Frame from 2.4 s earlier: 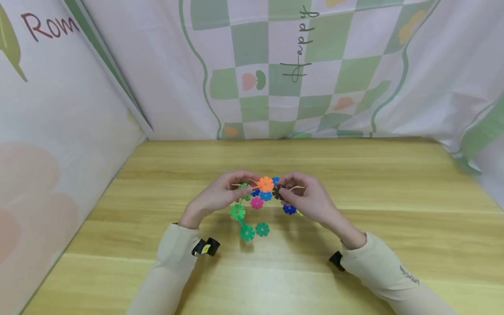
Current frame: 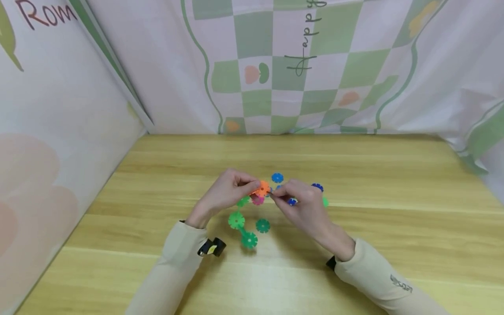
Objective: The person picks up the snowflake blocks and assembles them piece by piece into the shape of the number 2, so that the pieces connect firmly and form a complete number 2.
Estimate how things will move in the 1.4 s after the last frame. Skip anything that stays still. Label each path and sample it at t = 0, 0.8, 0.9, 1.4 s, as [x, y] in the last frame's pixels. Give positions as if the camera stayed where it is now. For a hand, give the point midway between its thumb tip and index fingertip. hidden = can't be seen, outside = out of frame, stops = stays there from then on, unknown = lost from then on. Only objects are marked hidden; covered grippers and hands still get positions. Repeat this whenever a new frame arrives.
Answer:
green and orange snowflake block chain: [242, 205] [247, 209] [246, 212] [232, 212]
left hand: [273, 188] [281, 191] [283, 195] [272, 200]
right hand: [283, 197] [284, 193] [283, 194] [292, 201]

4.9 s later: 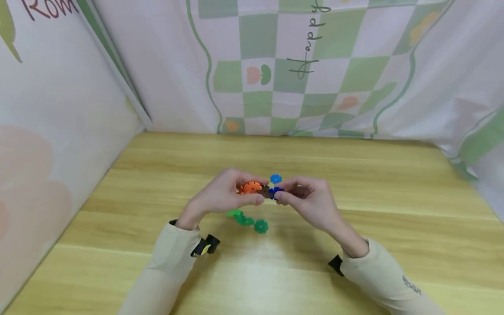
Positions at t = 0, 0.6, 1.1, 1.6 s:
green and orange snowflake block chain: [235, 214] [232, 220] [222, 219] [218, 218]
brown snowflake block: [265, 192] [257, 191] [248, 186] hidden
dark blue snowflake block: [276, 192] [269, 196] [262, 191] [259, 191]
right hand: [287, 194] [285, 195] [303, 183] [315, 189]

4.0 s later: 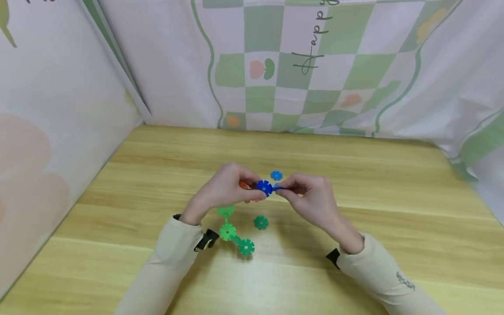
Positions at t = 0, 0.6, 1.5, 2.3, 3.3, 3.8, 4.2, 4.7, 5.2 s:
green and orange snowflake block chain: [226, 212] [227, 213] [236, 214] [216, 209] [205, 208] [208, 210] [210, 210] [218, 211] [216, 211]
dark blue snowflake block: [264, 188] [265, 187] [266, 184] [249, 176] [241, 177] [244, 178] [247, 180] stops
dark blue snowflake block: [277, 188] [278, 187] [277, 186] [262, 178] [255, 179] [257, 182] [259, 183] [264, 185] [264, 186]
left hand: [275, 196] [275, 196] [287, 190] [270, 182] [265, 181] [267, 186] [268, 186] [273, 189] [274, 190]
right hand: [288, 190] [287, 189] [290, 188] [280, 196] unknown

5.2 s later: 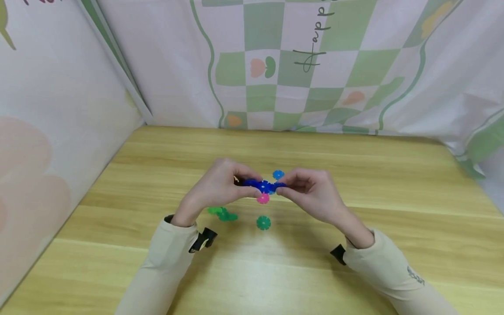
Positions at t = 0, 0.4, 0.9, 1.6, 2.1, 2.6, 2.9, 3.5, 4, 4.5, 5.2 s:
green and orange snowflake block chain: [217, 211] [227, 211] [230, 215] [225, 219] [208, 223] [207, 223] [209, 221] [209, 220] [206, 222] [208, 222] [211, 220]
dark blue snowflake block: [250, 183] [251, 184] [254, 184] [247, 185] [241, 182] stops
dark blue snowflake block: [265, 186] [266, 188] [266, 185] [259, 184] [250, 182] [248, 183] [250, 184] [250, 182] [249, 181] [251, 184] [252, 184]
dark blue snowflake block: [279, 186] [279, 187] [280, 183] [272, 182] [262, 182] [259, 184] [260, 185] [261, 183] [260, 182] [262, 184] [264, 183]
right hand: [288, 190] [288, 190] [289, 187] [289, 181] [293, 187] [291, 188] [295, 180] [293, 184] [288, 186] stops

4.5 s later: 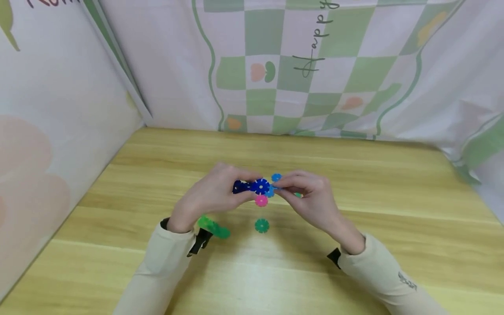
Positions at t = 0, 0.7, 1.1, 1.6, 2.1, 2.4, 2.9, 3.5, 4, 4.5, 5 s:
green and orange snowflake block chain: [206, 223] [210, 221] [213, 219] [208, 217] [202, 217] [204, 220] [204, 217] [213, 215] [216, 215] [219, 219] [206, 180]
dark blue snowflake block: [239, 186] [240, 185] [238, 182] [235, 180] [233, 180] [234, 182] [230, 180] [234, 184] [236, 184] [240, 187] [246, 188]
light blue snowflake block: [276, 186] [275, 184] [276, 181] [260, 181] [244, 182] [254, 185] [263, 183] [275, 187] [280, 188] [283, 188] [279, 190]
light blue snowflake block: [269, 192] [269, 192] [269, 192] [269, 192] [266, 191] [271, 193] [288, 181] [287, 187] [289, 189] [289, 188] [285, 192]
left hand: [273, 189] [274, 188] [274, 186] [268, 184] [265, 182] [267, 184] [265, 186] [269, 189] [270, 191] [275, 191] [278, 194]
right hand: [285, 190] [286, 188] [285, 184] [285, 190] [278, 191] [280, 191] [300, 185] [299, 191] [298, 192] [296, 192] [294, 196]

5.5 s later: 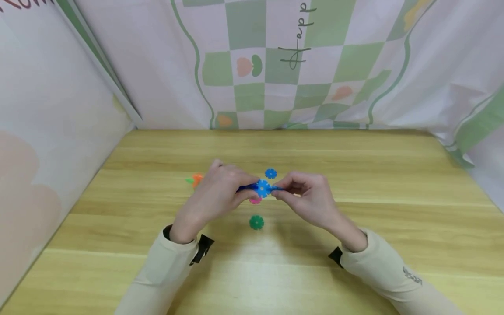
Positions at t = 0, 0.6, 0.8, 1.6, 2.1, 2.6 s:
green and orange snowflake block chain: [194, 181] [192, 180] [193, 180] [203, 176] [221, 163] [217, 154]
dark blue snowflake block: [245, 187] [241, 186] [243, 187] [248, 182] [259, 167] [259, 163]
dark blue snowflake block: [253, 187] [250, 185] [251, 187] [260, 183] [271, 171] [269, 169]
light blue snowflake block: [263, 188] [260, 186] [261, 189] [269, 187] [281, 176] [276, 177]
light blue snowflake block: [276, 188] [272, 186] [268, 187] [283, 186] [292, 186] [288, 188]
left hand: [271, 191] [268, 191] [270, 194] [274, 184] [279, 182] [268, 163]
right hand: [284, 193] [280, 190] [278, 191] [282, 186] [292, 177] [288, 178]

